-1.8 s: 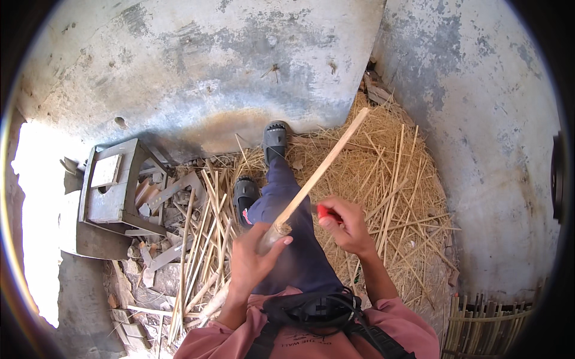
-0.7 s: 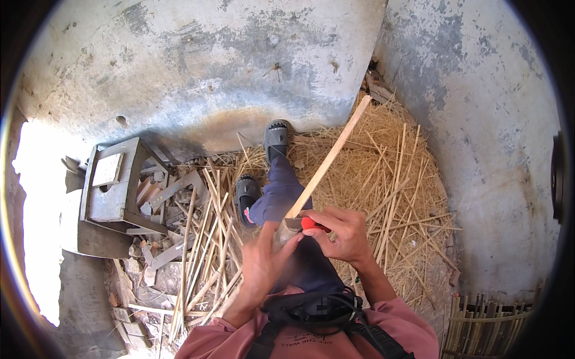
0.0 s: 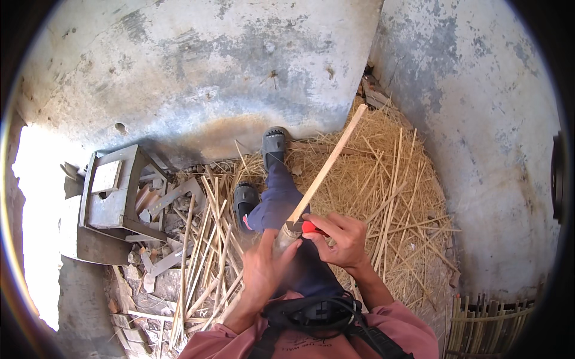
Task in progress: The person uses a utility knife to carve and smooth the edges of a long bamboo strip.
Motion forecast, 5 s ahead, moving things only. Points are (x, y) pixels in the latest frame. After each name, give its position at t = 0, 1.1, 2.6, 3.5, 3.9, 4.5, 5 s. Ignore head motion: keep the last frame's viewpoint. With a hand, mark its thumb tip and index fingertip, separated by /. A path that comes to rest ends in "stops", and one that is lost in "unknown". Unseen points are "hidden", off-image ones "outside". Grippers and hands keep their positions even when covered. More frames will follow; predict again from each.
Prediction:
long bamboo strip: (292, 222) (281, 228) (300, 247) (276, 248) (291, 249) (292, 243) (285, 227)
red utility knife: (311, 228) (349, 196) (368, 176) (379, 182) (361, 182) (360, 178) (330, 213)
left hand: (300, 244)/(279, 235) (292, 243)/(272, 238) (302, 259)/(285, 254) (278, 262)/(285, 260) (278, 256)/(299, 272) (281, 247)/(294, 264) (290, 241)/(289, 241)
right hand: (308, 232)/(310, 217) (340, 197)/(339, 192) (355, 182)/(358, 174) (375, 179)/(379, 178) (357, 174)/(344, 163) (345, 172)/(338, 157) (318, 217)/(318, 205)

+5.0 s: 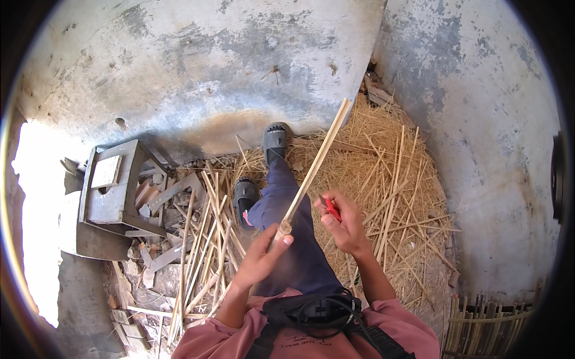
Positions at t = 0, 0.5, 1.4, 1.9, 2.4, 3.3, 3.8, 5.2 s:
long bamboo strip: (286, 223) (290, 220) (292, 218) (290, 219) (287, 218) (285, 235) (277, 235) (298, 229)
red utility knife: (332, 210) (313, 222) (312, 217) (310, 216) (311, 209) (338, 160) (381, 163) (339, 200)
left hand: (290, 238)/(290, 238) (304, 241)/(286, 235) (301, 237)/(281, 227) (300, 238)/(278, 232) (296, 238)/(276, 232) (293, 250)/(277, 242) (283, 249)/(281, 239) (287, 241)/(306, 238)
right hand: (319, 215)/(320, 202) (308, 230)/(307, 211) (308, 222)/(311, 209) (305, 221)/(310, 208) (305, 214)/(311, 201) (337, 160)/(337, 153) (375, 160)/(378, 161) (312, 209)/(311, 192)

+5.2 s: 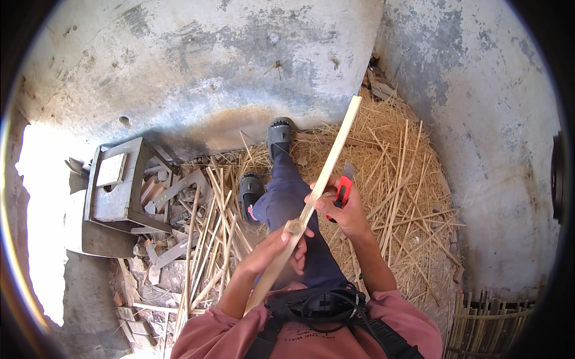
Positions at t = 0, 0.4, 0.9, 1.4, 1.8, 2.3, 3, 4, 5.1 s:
long bamboo strip: (302, 222) (301, 222) (299, 219) (296, 218) (295, 216) (294, 216) (298, 246) (291, 232) (292, 226)
red utility knife: (342, 192) (334, 193) (312, 229) (310, 226) (310, 223) (315, 210) (391, 133) (346, 184) (323, 216)
left hand: (291, 233)/(310, 231) (305, 247)/(304, 236) (306, 243)/(302, 223) (312, 233)/(296, 226) (307, 231)/(294, 224) (305, 230)/(287, 234) (300, 255)/(288, 255) (278, 223)/(278, 256) (273, 223)/(289, 255)
right hand: (315, 202)/(315, 185) (320, 199)/(321, 183) (306, 235)/(307, 219) (308, 232)/(307, 216) (307, 229)/(307, 212) (313, 215)/(314, 199) (381, 135)/(385, 129) (325, 188)/(314, 167) (316, 224)/(316, 207)

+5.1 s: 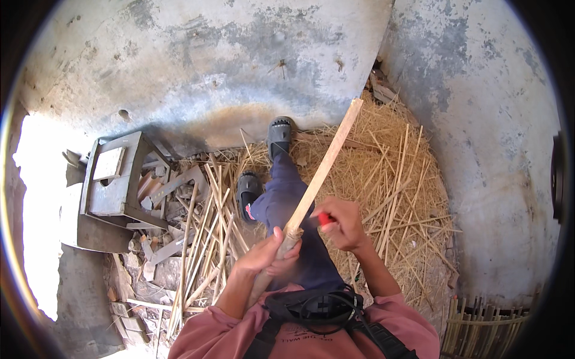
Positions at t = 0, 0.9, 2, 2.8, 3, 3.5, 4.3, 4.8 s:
long bamboo strip: (293, 228) (291, 230) (285, 235) (294, 234) (294, 242) (290, 230) (290, 237) (296, 252)
red utility knife: (325, 219) (310, 231) (355, 189) (325, 214) (343, 188) (309, 232) (331, 194) (390, 117)
left hand: (274, 224)/(288, 257) (278, 225)/(281, 262) (269, 235)/(275, 267) (282, 232)/(293, 263) (283, 237)/(290, 270) (275, 229)/(287, 260) (280, 239)/(303, 264) (281, 246)/(286, 277)
right hand: (318, 226)/(318, 210) (303, 238)/(308, 219) (353, 193)/(350, 184) (316, 219)/(323, 207) (334, 194)/(340, 185) (304, 238)/(308, 224) (326, 198)/(331, 188) (382, 117)/(378, 116)

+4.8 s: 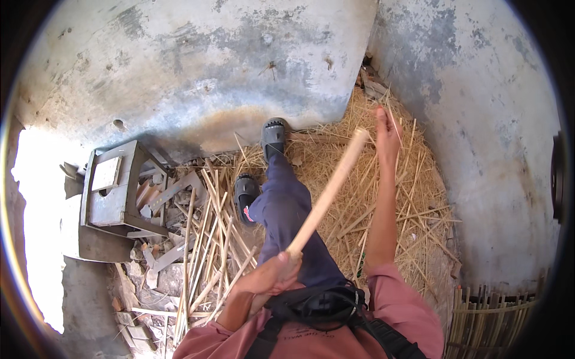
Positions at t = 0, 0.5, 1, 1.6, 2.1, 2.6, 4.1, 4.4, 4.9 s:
long bamboo strip: (295, 250) (276, 227) (283, 235) (281, 235) (285, 238) (272, 225) (294, 208) (296, 208) (293, 226)
red utility knife: (383, 112) (367, 166) (303, 229) (299, 228) (380, 119) (367, 206) (313, 213) (316, 209) (354, 158)
left hand: (280, 244)/(287, 275) (264, 225)/(277, 253) (300, 245)/(289, 251) (302, 255)/(294, 252) (300, 262)/(292, 261) (257, 226)/(273, 247) (294, 224)/(279, 223) (295, 225)/(279, 229) (293, 240)/(279, 244)
right hand: (374, 112)/(371, 112) (362, 167)/(364, 165) (299, 237)/(302, 222) (299, 229)/(304, 217) (376, 117)/(371, 118) (364, 207)/(374, 211) (306, 219)/(311, 207) (308, 214)/(315, 203) (351, 157)/(350, 150)

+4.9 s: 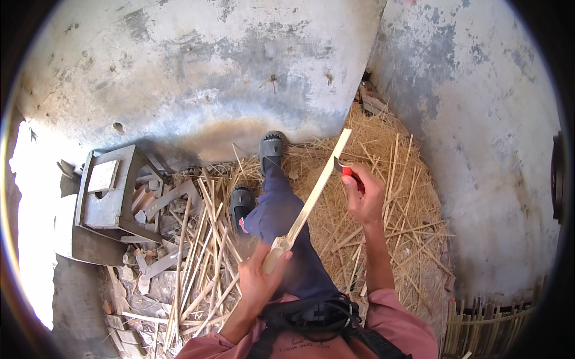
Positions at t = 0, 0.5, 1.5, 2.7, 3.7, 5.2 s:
long bamboo strip: (288, 240) (277, 239) (282, 227) (290, 222) (291, 221) (283, 236)
red utility knife: (349, 174) (364, 193) (325, 207) (308, 231) (309, 224) (344, 167)
left hand: (288, 254)/(274, 257) (277, 254)/(262, 255) (283, 242)/(268, 244) (291, 240)/(274, 230) (291, 237)/(275, 237) (286, 255)/(270, 255)
right hand: (346, 173)/(346, 166) (363, 187)/(369, 192) (323, 214)/(329, 206) (299, 236)/(309, 224) (303, 230)/(312, 223) (342, 159)/(349, 159)

